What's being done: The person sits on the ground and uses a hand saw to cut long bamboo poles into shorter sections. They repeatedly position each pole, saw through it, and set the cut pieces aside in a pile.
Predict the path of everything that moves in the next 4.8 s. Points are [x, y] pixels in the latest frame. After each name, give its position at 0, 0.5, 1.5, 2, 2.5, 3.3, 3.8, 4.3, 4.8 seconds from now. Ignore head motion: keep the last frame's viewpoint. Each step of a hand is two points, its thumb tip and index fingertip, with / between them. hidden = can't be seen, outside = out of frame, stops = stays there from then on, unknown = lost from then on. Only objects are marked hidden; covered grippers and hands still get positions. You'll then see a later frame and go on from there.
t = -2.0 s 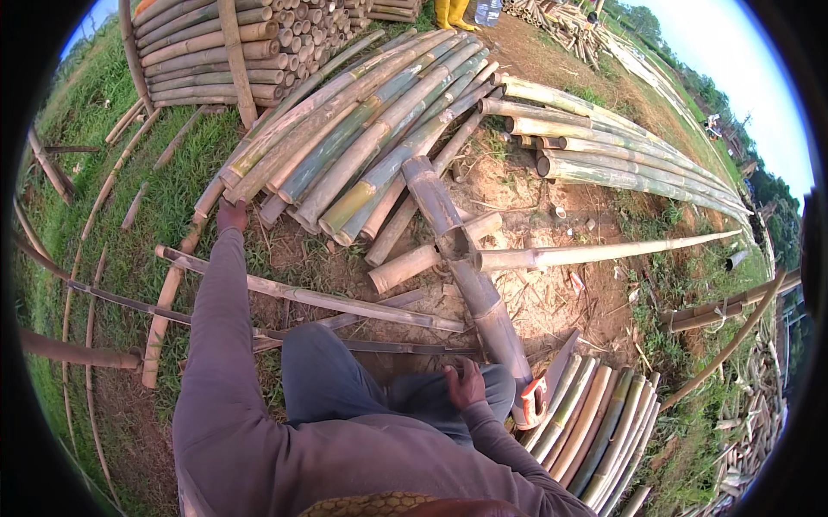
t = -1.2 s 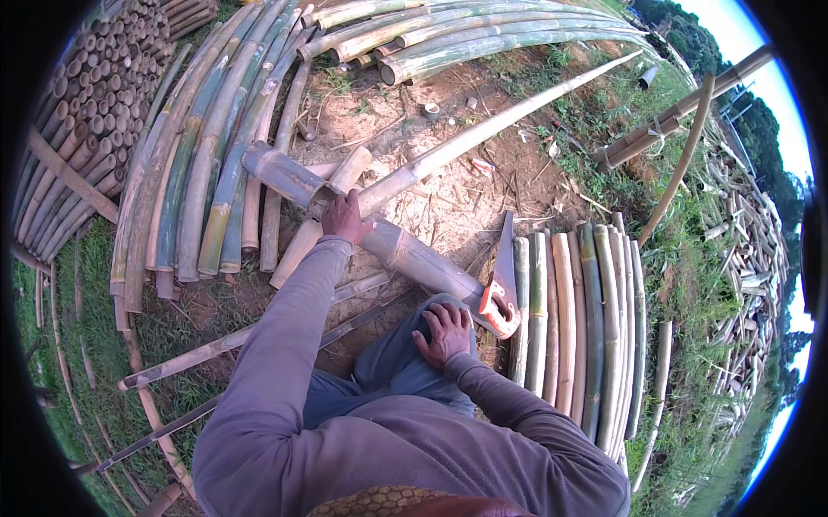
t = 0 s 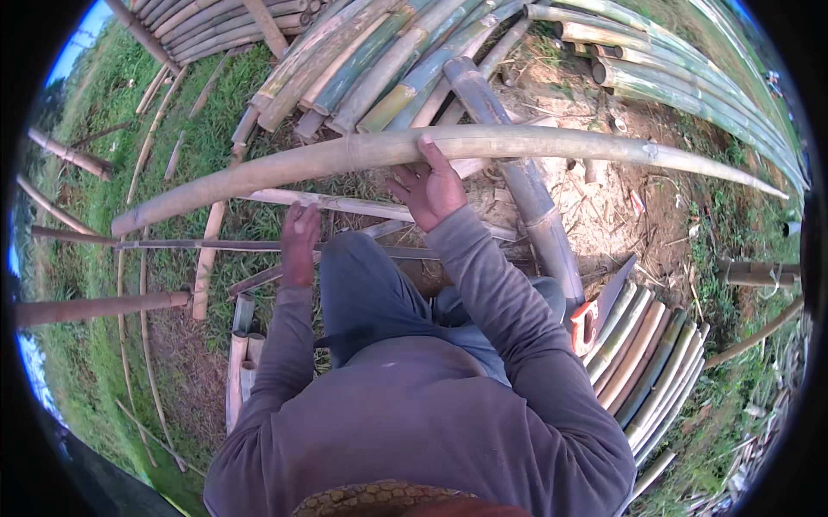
long pale bamboo pole: [446, 142] [354, 174] [374, 149] [374, 149] [374, 149] [374, 149] [374, 149] [374, 149] [452, 140]
thin split bamboo measuring strip: [272, 246] [272, 246] [290, 239] [261, 214] [261, 231] [256, 223] [260, 212] [261, 173] [285, 165]
left hand: [297, 217]/[298, 203] [204, 194]/[217, 188] [247, 242]/[249, 247] [207, 207]/[213, 205] [232, 228]/[235, 224] [208, 225]/[207, 225] [210, 216]/[207, 215] [269, 176]/[247, 166] [341, 173]/[341, 147]
right hand: [431, 132]/[410, 141] [614, 146]/[606, 144] [428, 223]/[430, 191] [482, 220]/[481, 202] [468, 223]/[474, 215] [411, 211]/[411, 200] [396, 200]/[398, 190] [397, 149]/[399, 139] [396, 146]/[399, 134]

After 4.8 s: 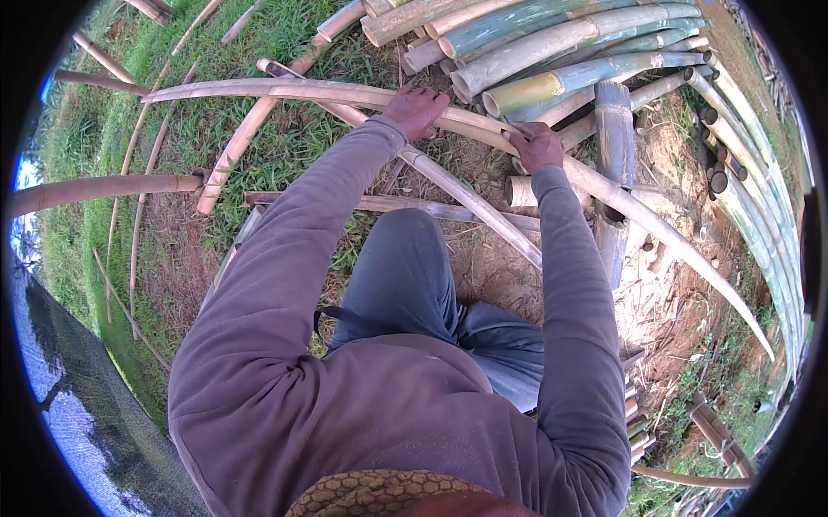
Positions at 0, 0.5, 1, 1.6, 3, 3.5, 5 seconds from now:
long pale bamboo pole: [569, 171] [558, 169] [609, 208] [622, 214] [613, 214] [613, 211] [647, 220]
thin split bamboo measuring strip: [369, 96] [382, 102] [458, 133] [460, 130] [451, 132] [389, 185] [389, 185]
hand saw with orange handle: [600, 377] [600, 377] [599, 384] [606, 366] [571, 381] [607, 346] [634, 284]
left hand: [427, 129]/[442, 101] [440, 133]/[454, 115] [524, 164]/[537, 156] [524, 159]/[536, 151] [525, 166]/[545, 155] [537, 187]/[554, 158] [628, 204]/[616, 172]
right hand: [505, 135]/[513, 123] [620, 326]/[627, 329] [579, 377]/[582, 397] [580, 411]/[593, 408] [551, 432]/[560, 414] [579, 397]/[601, 384] [611, 324]/[622, 319]

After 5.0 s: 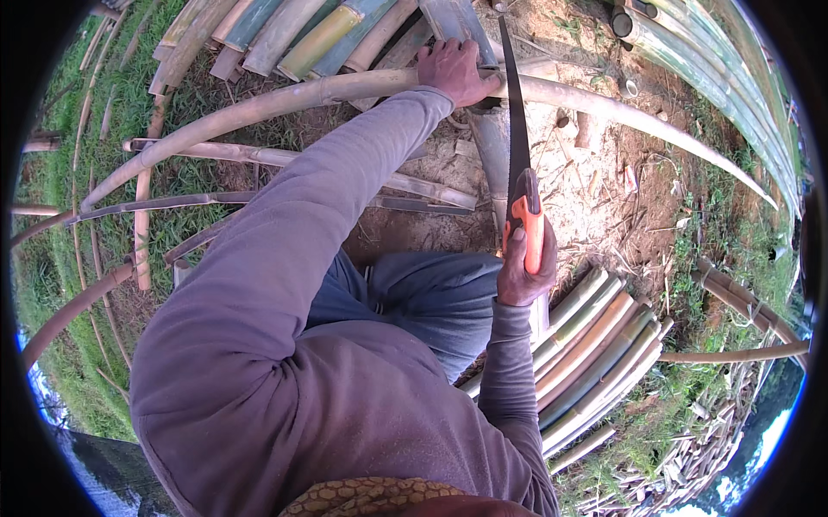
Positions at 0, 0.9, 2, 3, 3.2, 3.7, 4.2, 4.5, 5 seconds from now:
long pale bamboo pole: [528, 89] [530, 89] [535, 90] [504, 85] stops
hand saw with orange handle: [521, 168] [522, 145] [522, 119] [533, 169] [533, 89] [534, 89] [534, 138] [532, 175] [530, 122]
left hand: [496, 83]/[469, 56] [500, 87]/[470, 57] [440, 98]/[433, 54] [392, 88]/[395, 75] [396, 84]/[400, 71] [396, 84]/[401, 73] [393, 85]/[400, 76] [388, 84]/[394, 74] [391, 80]/[396, 69]
right hand: [520, 227]/[539, 214] [522, 206]/[544, 189] [521, 178]/[541, 163] [536, 231]/[554, 214] [539, 130]/[553, 118] [544, 131]/[552, 120] [540, 194]/[557, 178] [538, 237]/[557, 215] [543, 174]/[555, 158]

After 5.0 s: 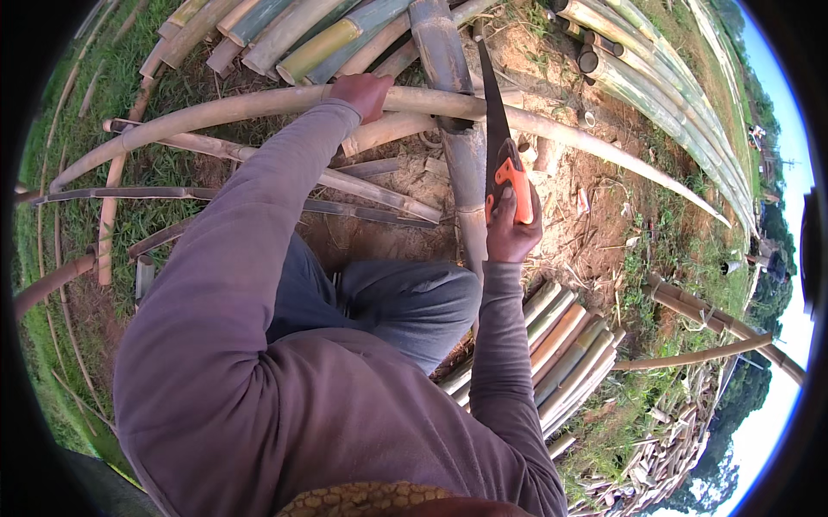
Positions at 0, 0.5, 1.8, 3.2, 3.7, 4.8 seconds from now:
long pale bamboo pole: [479, 109] [482, 111] [477, 108] [473, 137] [472, 135] [496, 140]
hand saw with orange handle: [501, 145] [505, 119] [497, 181] [496, 238] stops
left hand: [376, 96]/[382, 88] [377, 94]/[384, 86] [382, 106]/[381, 88] [419, 144]/[421, 124] [415, 140]/[418, 119] [410, 139]/[414, 114]
right hand: [509, 190]/[519, 177] [514, 154]/[521, 146] [503, 233]/[518, 217] [499, 299]/[511, 276] [485, 290]/[505, 274] [475, 280]/[501, 264]

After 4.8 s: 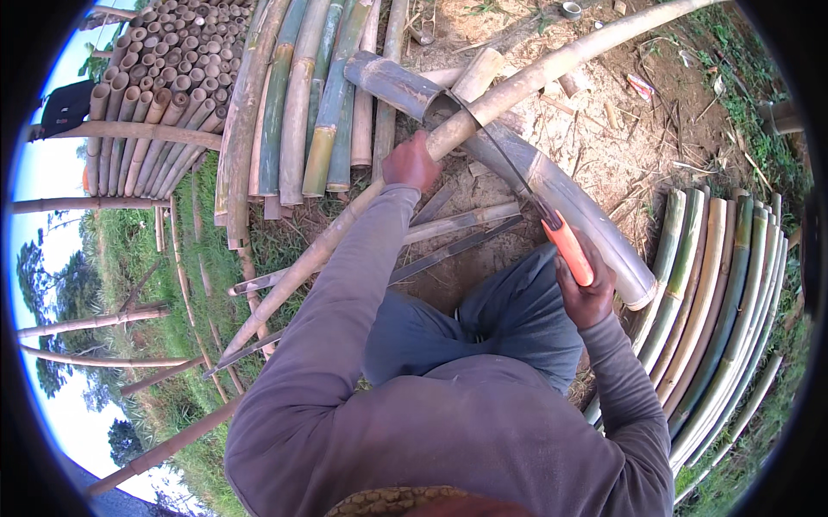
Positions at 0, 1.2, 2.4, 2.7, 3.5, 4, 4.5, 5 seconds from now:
long pale bamboo pole: [481, 111] [479, 113] [492, 105] [624, 13] stops
shorter pale bamboo section: hidden hidden hidden [332, 233] [315, 266] [318, 338] [363, 351] [380, 222]
hand saw with orange handle: [537, 200] [546, 223] [500, 137] [531, 189] [643, 255] [611, 269] stops
left hand: [437, 164]/[423, 144] [439, 164]/[424, 146] [443, 161]/[429, 144] [439, 161]/[426, 141] [453, 178]/[441, 153] [485, 292]/[461, 228] [298, 316]/[307, 305] [370, 242]/[365, 230]
right hand: [551, 252]/[567, 220] [562, 277]/[575, 262] [526, 191]/[536, 184] [548, 238]/[556, 229] [623, 294]/[643, 286] [515, 271]/[494, 245] [633, 265]/[634, 253] [705, 347]/[722, 337]

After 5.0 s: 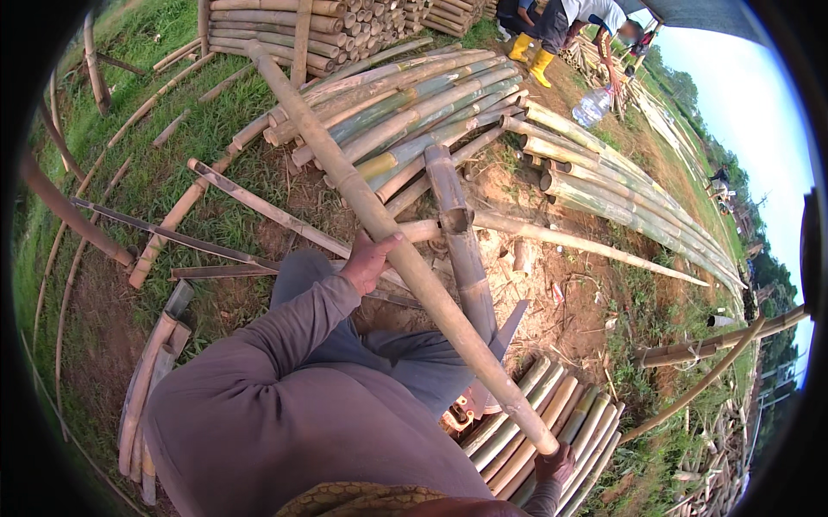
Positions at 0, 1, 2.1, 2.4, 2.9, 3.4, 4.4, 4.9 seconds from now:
long pale bamboo pole: [589, 247] [589, 247] [589, 247] [589, 247] [589, 247] [578, 238] [485, 220] [383, 199]
shorter pale bamboo section: [388, 235] [452, 205] [390, 124] [447, 123] stops
left hand: [398, 235]/[386, 229] [416, 311]/[411, 303] [328, 163]/[322, 145] [340, 175]/[339, 152] [449, 238]/[458, 212] [465, 233]/[474, 212] [164, 205]/[168, 174] [241, 174]/[246, 175]
right hand: [541, 453]/[557, 446] [421, 332]/[415, 331] [423, 368]/[438, 355] [418, 362]/[434, 350] [415, 359]/[430, 348] [414, 358]/[428, 346] [532, 253]/[512, 246] [372, 236]/[377, 234]

